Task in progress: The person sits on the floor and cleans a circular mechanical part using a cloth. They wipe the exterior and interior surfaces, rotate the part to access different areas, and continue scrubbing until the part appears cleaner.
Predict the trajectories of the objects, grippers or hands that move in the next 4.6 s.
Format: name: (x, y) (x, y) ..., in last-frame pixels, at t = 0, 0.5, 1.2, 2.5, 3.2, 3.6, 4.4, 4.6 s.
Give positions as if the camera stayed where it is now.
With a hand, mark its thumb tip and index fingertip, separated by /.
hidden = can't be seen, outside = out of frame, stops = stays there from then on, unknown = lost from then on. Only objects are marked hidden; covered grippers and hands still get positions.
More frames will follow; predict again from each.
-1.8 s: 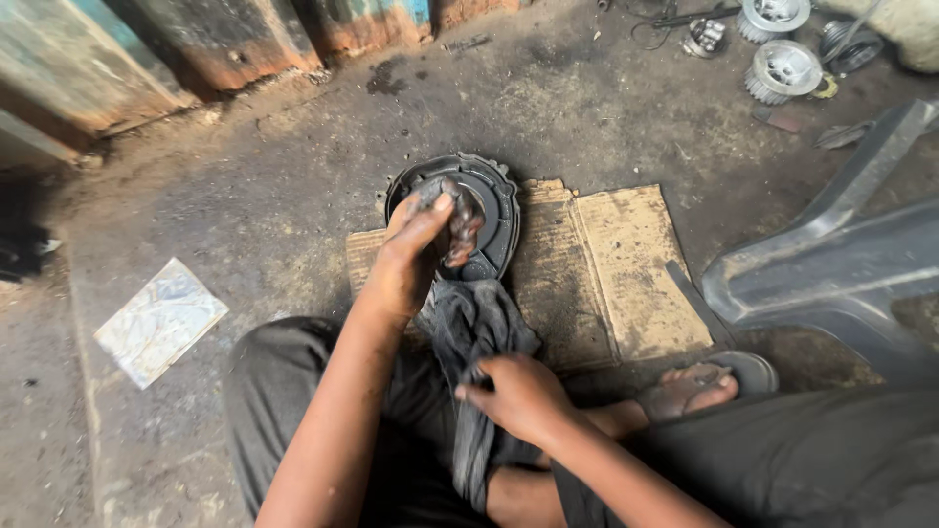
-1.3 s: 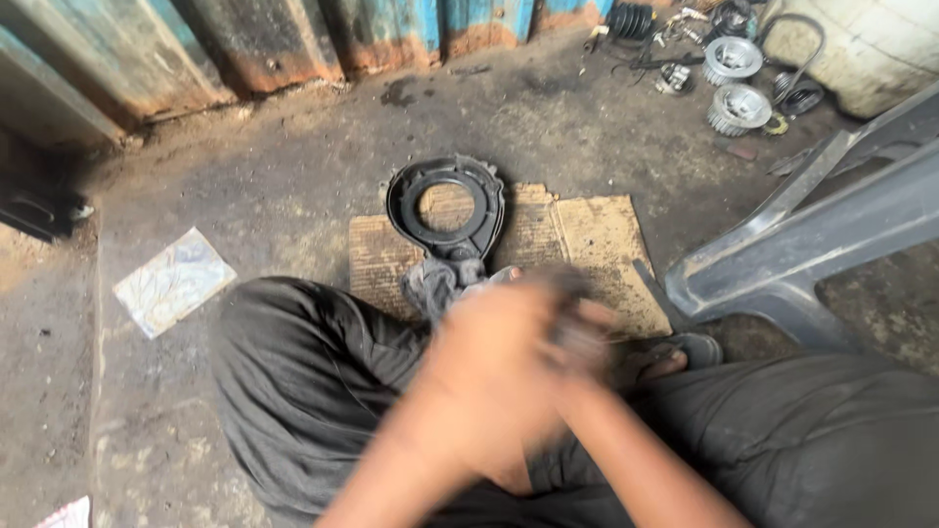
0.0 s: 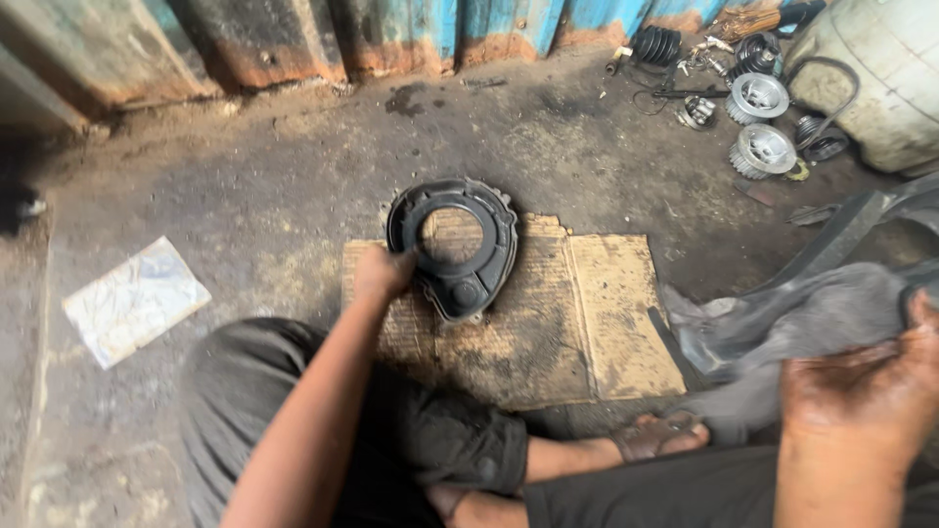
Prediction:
black circular engine fan cover: (452, 246) (494, 220) (500, 198) (494, 197) (482, 207) (482, 202) (474, 203) (467, 208)
gray cleaning rag: (800, 330) (579, 298) (541, 286) (538, 285) (551, 282) (534, 276) (506, 298) (531, 288)
left hand: (414, 255)/(392, 271) (456, 209)/(432, 172) (478, 211)/(477, 197) (469, 197)/(474, 185) (459, 203)/(464, 189) (459, 198)/(467, 184) (437, 187)/(445, 185) (439, 181)/(443, 178)
right hand: (925, 300)/(900, 296) (558, 317)/(569, 325) (456, 330)/(461, 320) (466, 333)/(472, 338) (482, 325)/(489, 320) (493, 308)/(500, 304) (501, 310)/(511, 314) (549, 301)/(551, 295)

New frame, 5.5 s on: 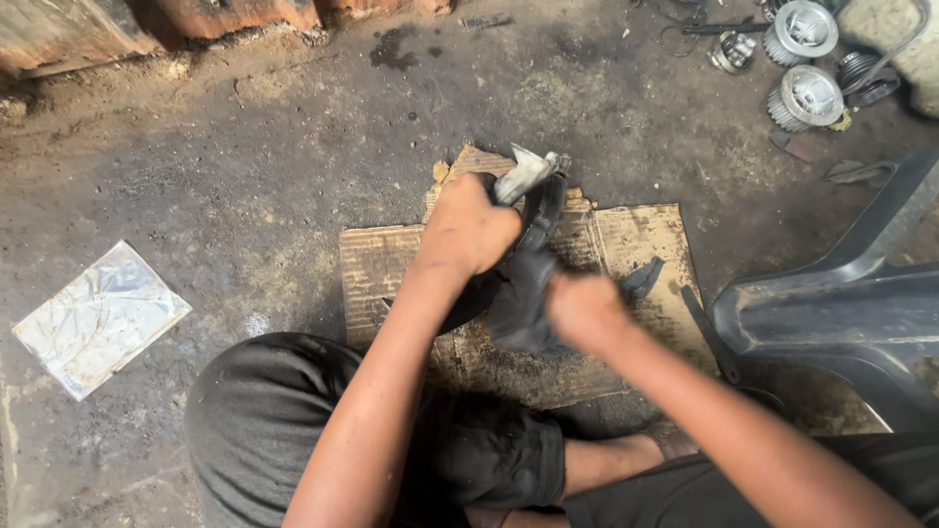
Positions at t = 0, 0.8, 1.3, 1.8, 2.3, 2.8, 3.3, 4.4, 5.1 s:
black circular engine fan cover: (525, 220) (533, 224) (533, 230) (534, 228) (495, 236) (493, 193) (576, 217) (541, 221) (478, 286)
gray cleaning rag: (531, 301) (538, 305) (541, 297) (539, 289) (528, 282) (613, 298) (588, 274) (566, 281) (645, 268)
left hand: (496, 216)/(486, 207) (506, 214)/(504, 198) (506, 218)/(494, 202) (503, 219)/(495, 200) (531, 177)/(514, 194) (590, 190)/(584, 189) (588, 185)/(585, 181) (564, 165)/(546, 168) (439, 226)/(454, 228)
right hand: (561, 297)/(570, 299) (516, 344)/(520, 339) (513, 322)/(520, 321) (509, 320)/(517, 312) (550, 280)/(563, 284) (529, 310)/(530, 310) (542, 298)/(549, 309) (496, 330)/(509, 332) (680, 238)/(670, 236)

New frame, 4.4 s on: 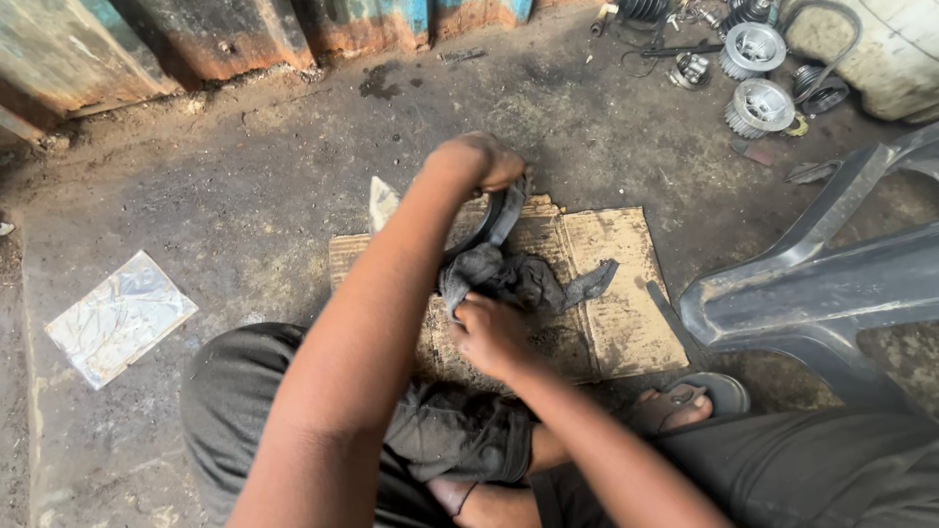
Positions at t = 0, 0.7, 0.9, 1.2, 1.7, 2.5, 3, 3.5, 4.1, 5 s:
black circular engine fan cover: (484, 223) (423, 278) (435, 311) (482, 318) (483, 340) (470, 347) (472, 348) (475, 351) (465, 195) (433, 207)
gray cleaning rag: (514, 279) (569, 256) (697, 206) (691, 240) (607, 242) (587, 255) (591, 253) (596, 259) (574, 252) (550, 272)
left hand: (497, 171)/(488, 177) (383, 224)/(401, 228) (392, 254)/(410, 259) (428, 262)/(444, 268) (448, 271)/(467, 279) (466, 273)/(472, 302) (469, 276)/(478, 301) (461, 267)/(477, 300) (447, 266)/(439, 213) (382, 251)/(389, 214)
right hand: (450, 325)/(464, 327) (594, 226)/(589, 226) (780, 187)/(766, 167) (771, 187)/(755, 175) (519, 266)/(516, 234) (530, 297)/(511, 265) (522, 285)/(518, 262) (516, 288)/(519, 277) (515, 267)/(512, 251) (480, 285)/(508, 242)

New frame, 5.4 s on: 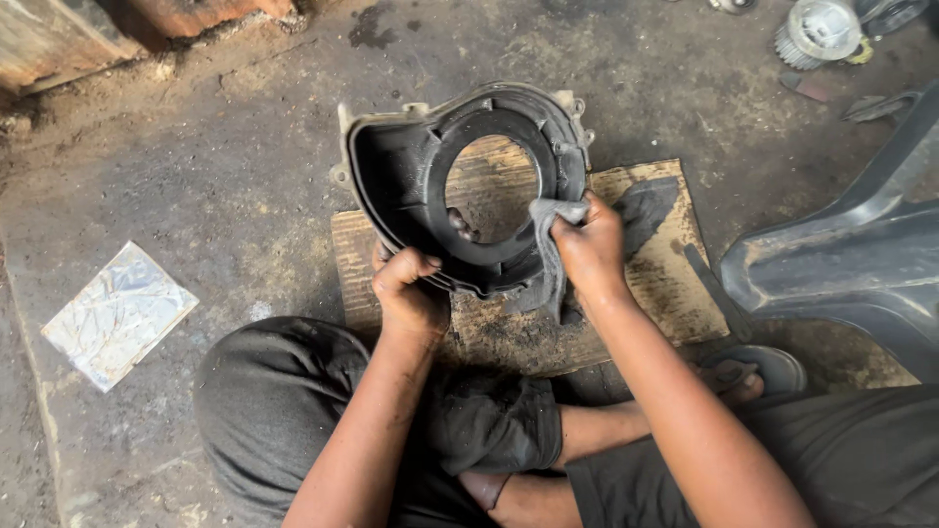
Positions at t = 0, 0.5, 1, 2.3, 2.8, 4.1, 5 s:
black circular engine fan cover: (469, 191) (477, 198) (471, 180) (483, 208) (488, 207) (499, 198) (522, 224)
gray cleaning rag: (565, 249) (575, 236) (625, 195) (553, 216) (524, 221) (597, 225) (576, 235)
left hand: (424, 267)/(424, 233) (426, 259)/(428, 218) (407, 237)/(429, 207) (446, 252)/(441, 245) (434, 222)/(430, 209) (426, 225)/(430, 216) (461, 269)/(457, 240)
right hand: (546, 216)/(546, 205) (535, 240)/(539, 220) (678, 152)/(656, 153) (505, 248)/(509, 279) (497, 264)/(497, 266) (594, 295)/(611, 298) (476, 232)/(489, 248)

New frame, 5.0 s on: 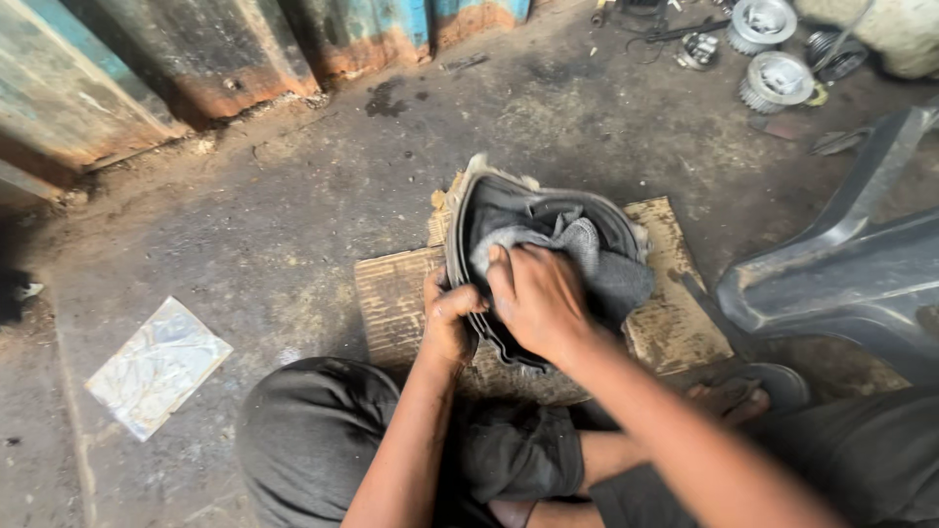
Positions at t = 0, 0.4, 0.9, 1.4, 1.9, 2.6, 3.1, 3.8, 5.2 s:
black circular engine fan cover: (531, 257) (519, 284) (533, 284) (534, 286) (555, 303) (551, 288) (542, 249) (539, 260) (551, 248)
gray cleaning rag: (580, 261) (560, 298) (629, 295) (571, 283) (587, 283) (564, 287) (579, 293) (552, 309) (544, 309)
left hand: (476, 300)/(472, 274) (458, 305)/(462, 277) (456, 300)/(468, 271) (474, 305)/(480, 276) (470, 311)/(475, 311) (447, 309)/(462, 264) (454, 287)/(456, 279) (463, 286)/(466, 265) (443, 248)/(466, 253)
right hand: (489, 262)/(502, 277) (620, 248)/(591, 268) (681, 280)/(657, 245) (562, 291)/(564, 236) (509, 288)/(498, 270) (513, 304)/(485, 283) (505, 324)/(501, 312) (535, 358)/(519, 304) (447, 304)/(477, 256)

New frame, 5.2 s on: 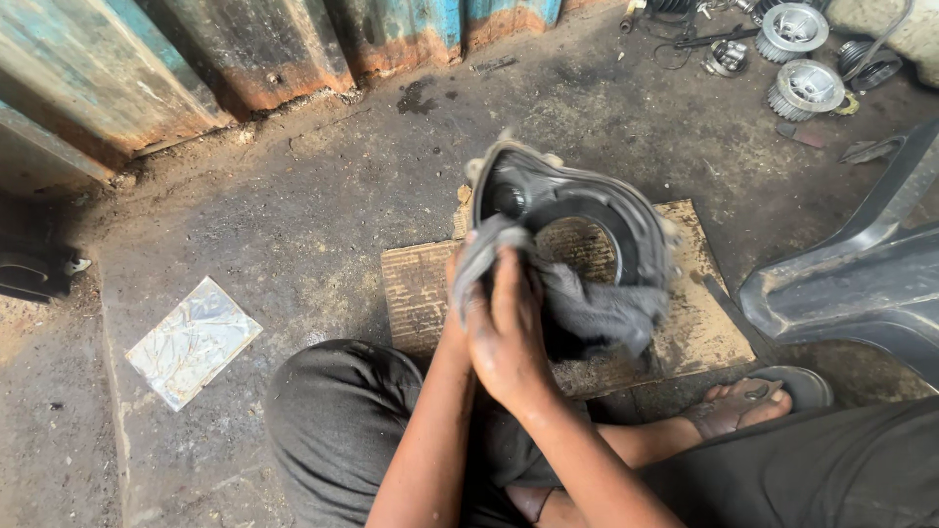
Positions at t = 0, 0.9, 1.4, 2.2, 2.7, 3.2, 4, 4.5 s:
black circular engine fan cover: (569, 242) (515, 238) (510, 239) (527, 249) (506, 225) (493, 221) (520, 191) (526, 209)
gray cleaning rag: (565, 293) (537, 294) (563, 291) (536, 321) (690, 272) (659, 216) (566, 254) (572, 273)
left hand: (466, 239)/(487, 245) (444, 254)/(452, 279) (435, 252)/(439, 271) (441, 259)/(446, 270) (401, 206)/(433, 194) (371, 218)/(395, 202) (475, 223)/(473, 213) (474, 214)/(479, 225)
right hand: (472, 286)/(502, 241) (507, 330)/(501, 313) (618, 303)/(590, 290) (546, 337)/(533, 326) (806, 222)/(773, 209) (657, 326)/(648, 313) (541, 305)/(526, 286) (546, 330)/(520, 323)

